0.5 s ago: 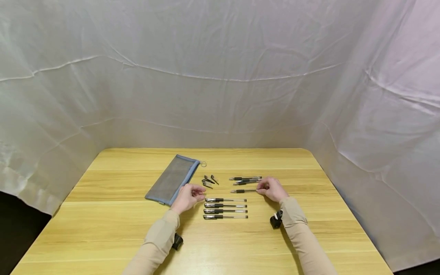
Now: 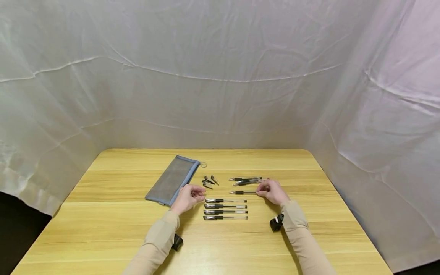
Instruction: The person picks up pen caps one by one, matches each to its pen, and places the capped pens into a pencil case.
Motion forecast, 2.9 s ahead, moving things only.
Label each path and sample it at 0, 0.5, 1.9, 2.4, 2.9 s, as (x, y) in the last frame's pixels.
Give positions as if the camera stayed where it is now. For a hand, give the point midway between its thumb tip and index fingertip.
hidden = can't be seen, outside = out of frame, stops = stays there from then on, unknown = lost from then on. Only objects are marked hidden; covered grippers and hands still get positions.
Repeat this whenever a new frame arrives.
left hand: (206, 195) (206, 194) (209, 183) stops

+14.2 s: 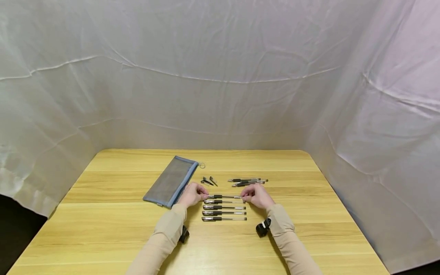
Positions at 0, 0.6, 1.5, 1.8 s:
right hand: (243, 198) (243, 197) (264, 181) (265, 181)

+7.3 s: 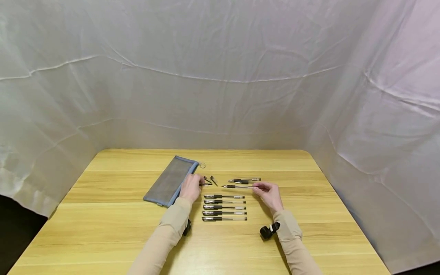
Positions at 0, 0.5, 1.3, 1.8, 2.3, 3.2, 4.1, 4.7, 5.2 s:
black gel pen with clear barrel: (239, 187) (237, 186) (232, 185) (230, 185) (230, 186) (228, 185) stops
left hand: (202, 185) (201, 187) (206, 187) (209, 187) (210, 187) (211, 186) (211, 183) stops
right hand: (255, 187) (252, 186) (247, 184) stops

